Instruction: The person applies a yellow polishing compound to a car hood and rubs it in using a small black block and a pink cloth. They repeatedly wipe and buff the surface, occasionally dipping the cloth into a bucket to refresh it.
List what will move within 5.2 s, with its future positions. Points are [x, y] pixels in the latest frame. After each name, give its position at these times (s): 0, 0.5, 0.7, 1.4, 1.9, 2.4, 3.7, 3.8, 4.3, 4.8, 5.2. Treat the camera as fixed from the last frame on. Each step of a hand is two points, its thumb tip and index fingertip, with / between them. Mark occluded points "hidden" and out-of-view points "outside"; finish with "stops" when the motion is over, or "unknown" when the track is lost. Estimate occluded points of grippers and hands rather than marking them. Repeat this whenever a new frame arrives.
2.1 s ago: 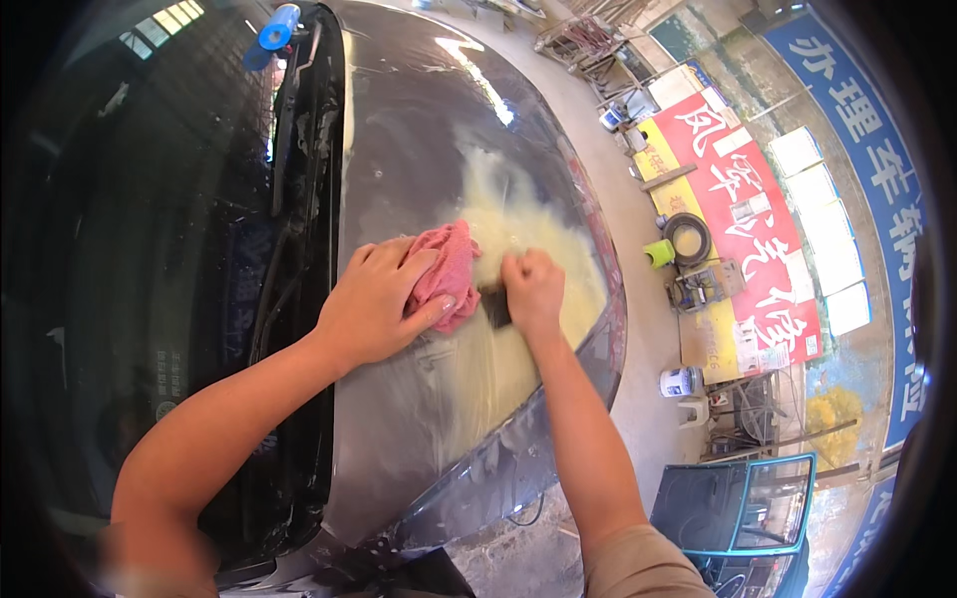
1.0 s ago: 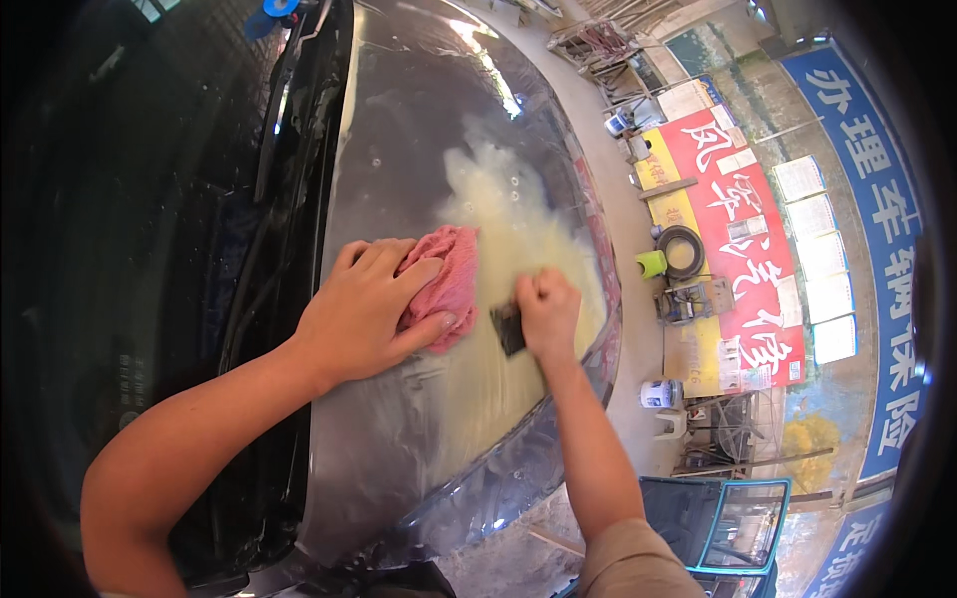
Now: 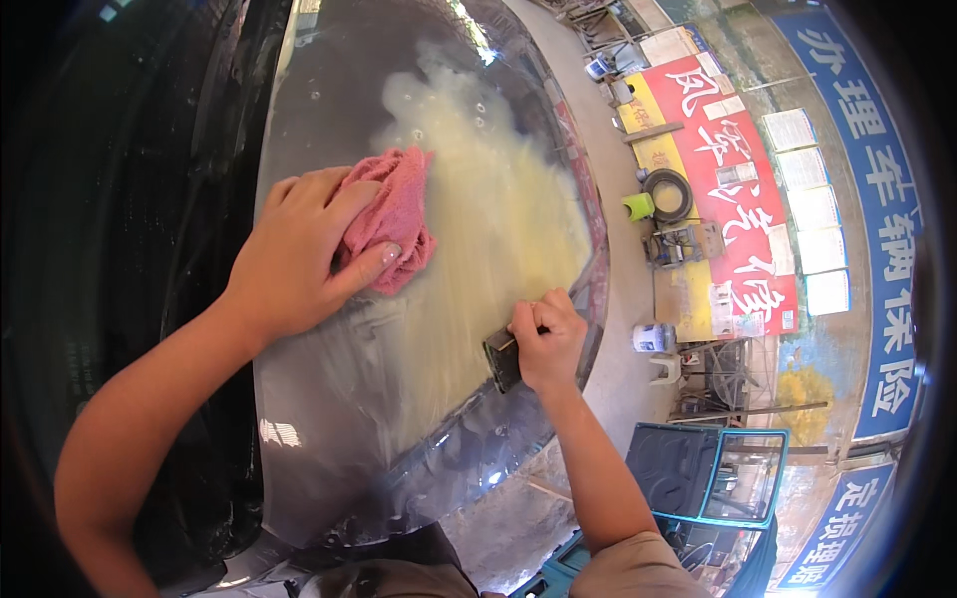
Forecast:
pink cloth: [393, 217] [391, 213] [392, 216] [380, 190] [352, 183] [342, 181] [355, 181] [367, 180] [366, 180] [369, 185] [364, 191]
black sanding block: [502, 359] [493, 335] [474, 278] [455, 186] [465, 301] [483, 380] [533, 295] [537, 220] [537, 267] [544, 331] [534, 270]
left hand: [384, 253]/[375, 181] [371, 248]/[364, 180] [388, 256]/[382, 184] [366, 199]/[360, 161] [349, 182]/[346, 147] [350, 174]/[346, 142] [354, 195]/[351, 151] [362, 192]/[358, 148] [357, 201]/[353, 159] [354, 201]/[347, 161] [340, 188]/[338, 148]
right hand: [514, 300]/[533, 323] [505, 279]/[520, 305] [490, 222]/[502, 248] [471, 131]/[479, 158] [477, 241]/[493, 268] [491, 311]/[509, 337] [545, 248]/[551, 268] [550, 175]/[558, 195] [550, 222]/[554, 244] [558, 283]/[564, 304] [551, 227]/[560, 250]

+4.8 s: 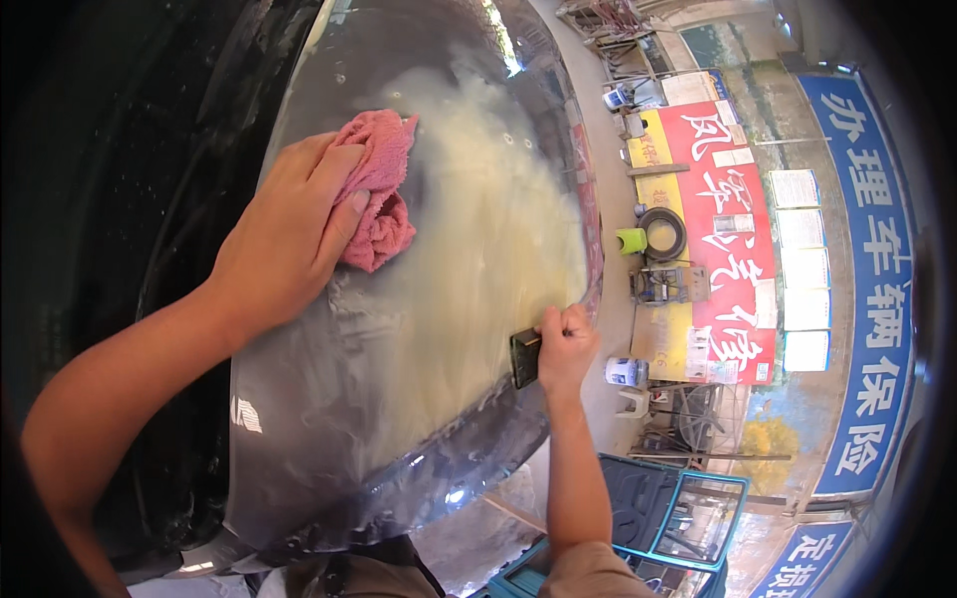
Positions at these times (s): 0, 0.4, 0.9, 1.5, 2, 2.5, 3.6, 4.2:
pink cloth: [377, 187] [373, 195] [396, 201] [440, 293] [531, 359] [590, 272] [566, 170] [566, 170]
black sanding block: [525, 357] [523, 294] [523, 242] [501, 331] [568, 424] [553, 463] [565, 421] [566, 451]
left hand: [356, 200]/[356, 154] [344, 183]/[349, 139] [352, 206]/[351, 137] [383, 315]/[382, 262] [486, 327]/[489, 319] [564, 259]/[560, 251] [451, 396]/[466, 337] [407, 271]/[393, 204]
right hand: [546, 311]/[549, 333] [548, 254]/[553, 277] [553, 196]/[551, 210] [523, 285]/[520, 305] [587, 399]/[578, 404] [577, 455]/[566, 447] [596, 415]/[577, 397] [595, 448]/[582, 428]

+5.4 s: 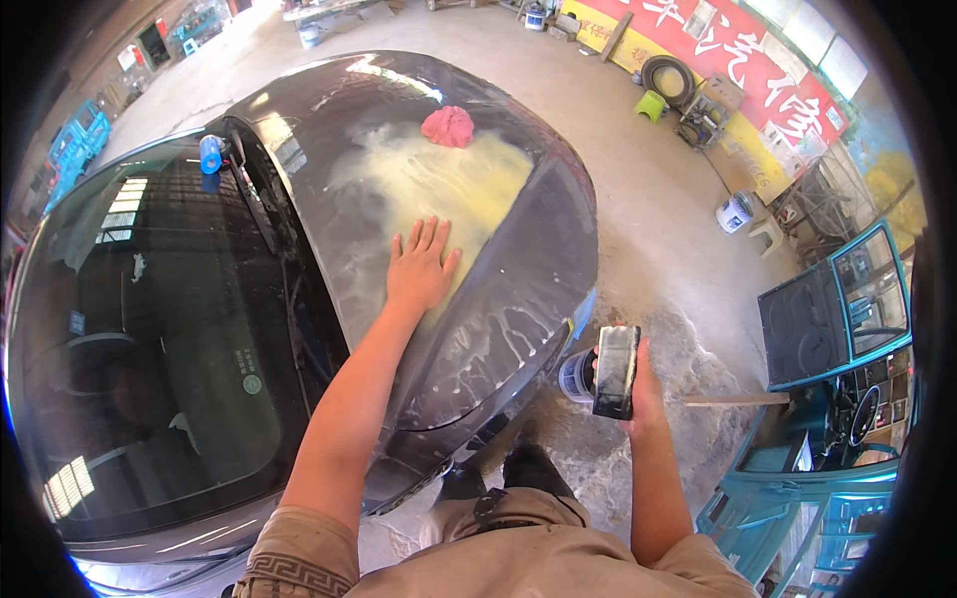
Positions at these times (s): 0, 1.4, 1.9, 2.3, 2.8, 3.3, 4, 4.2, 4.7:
black sanding block: [616, 371] [548, 359] [456, 353] [396, 329] [380, 304] [470, 254] [458, 280] [509, 207] [519, 185]
left hand: [456, 253]/[441, 222] [421, 350]/[397, 312] [410, 353]/[385, 316] [369, 331]/[359, 310] [377, 325]/[379, 310] [391, 325]/[367, 311] [392, 338]/[353, 318] [398, 333]/[359, 312] [388, 345]/[348, 319]
right hand: [644, 338]/[612, 328] [545, 340]/[546, 316] [450, 373]/[445, 337] [396, 345]/[388, 318] [385, 322]/[376, 297] [463, 263]/[467, 239] [452, 299]/[458, 278] [495, 216]/[505, 207] [502, 196]/[512, 186]

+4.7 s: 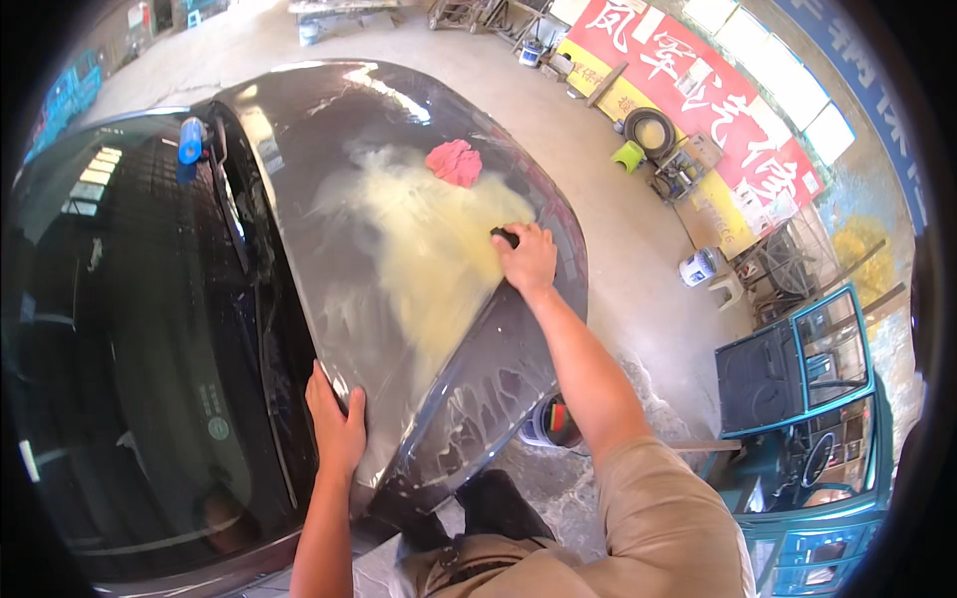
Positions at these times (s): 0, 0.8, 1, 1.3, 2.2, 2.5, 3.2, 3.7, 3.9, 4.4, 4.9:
pink cloth: [453, 161] [444, 157] [450, 161] [513, 183] [381, 245] stops
black sanding block: [505, 238] [451, 295] [506, 215] [461, 289] [478, 263] [485, 254] [476, 262] [479, 258] [402, 387] [416, 384] [429, 360]
left hand: [356, 395]/[313, 362] [453, 176]/[434, 141] [452, 180]/[439, 153] [507, 198]/[501, 194] [379, 287]/[379, 232] [384, 280]/[388, 229] [385, 270]/[389, 222] [386, 268]/[392, 221] [379, 271]/[385, 226] stops
right hand: [488, 247]/[497, 238] [451, 302]/[453, 284] [498, 221]/[497, 213] [456, 297]/[457, 278] [472, 267]/[483, 256] [479, 259]/[492, 250] [462, 274]/[478, 266] [467, 268]/[483, 264] [399, 386]/[410, 362] [409, 386]/[420, 358] [423, 357]/[435, 340]

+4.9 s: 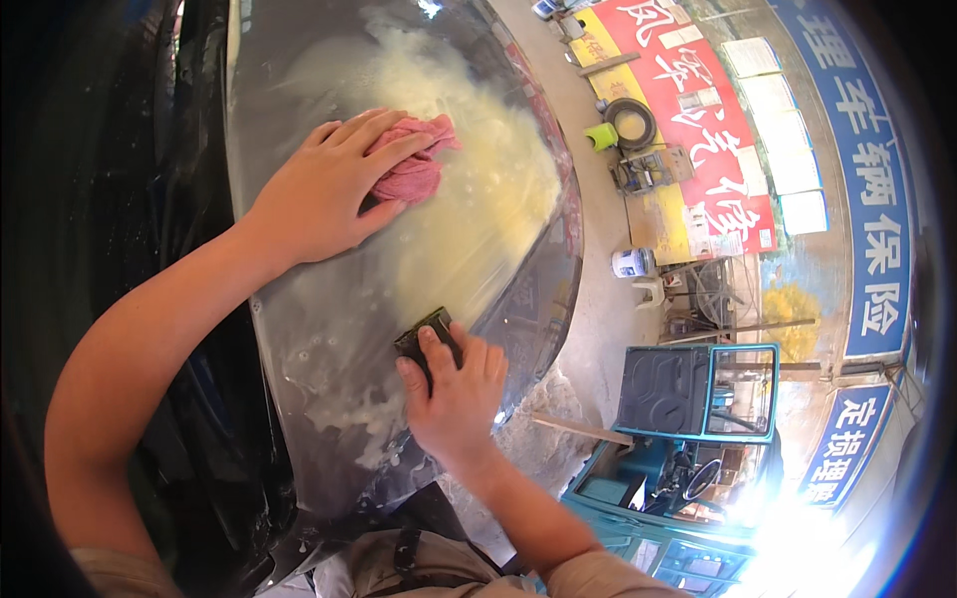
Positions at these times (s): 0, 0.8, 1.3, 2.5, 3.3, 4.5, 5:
pink cloth: [411, 158] [437, 161] hidden [419, 157] [411, 155] [354, 154] [451, 241]
black sanding block: [428, 342] [583, 179] [587, 183] [558, 200] [513, 238] [465, 251] [583, 298]
left hand: [389, 196]/[424, 135] [408, 205]/[442, 139] unknown
right hand: [422, 337]/[440, 315] [565, 179]/[574, 183] [566, 177]/[574, 179] [546, 208]/[556, 198] [501, 240]/[517, 226] [453, 275]/[458, 251] [580, 310]/[580, 291]

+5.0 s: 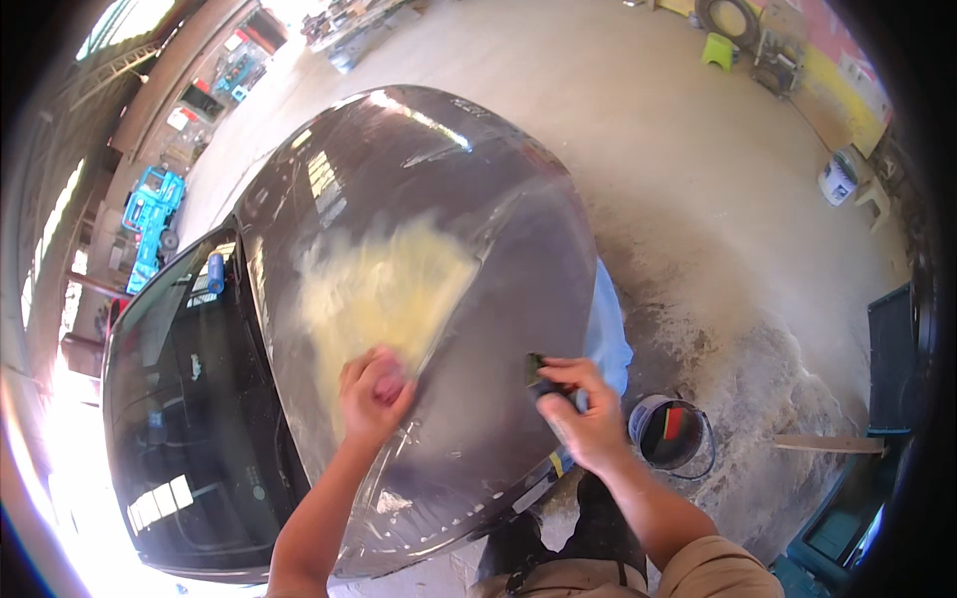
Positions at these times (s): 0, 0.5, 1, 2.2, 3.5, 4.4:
pink cloth: [387, 380] [497, 227] [683, 311] [706, 395] hidden [705, 403]
black sanding block: [550, 383] [703, 416] [695, 426] [704, 429] hidden [697, 433]
left hand: [410, 384]/[394, 362] [501, 229]/[492, 230] [690, 283]/[674, 299] [396, 315]/[369, 290] [324, 236]/[296, 222] [342, 268]/[319, 255]
right hand: [540, 402]/[543, 376] [715, 391]/[709, 379] [724, 398]/[704, 366] [722, 401]/[707, 398] [630, 436]/[640, 434] [716, 408]/[708, 400]

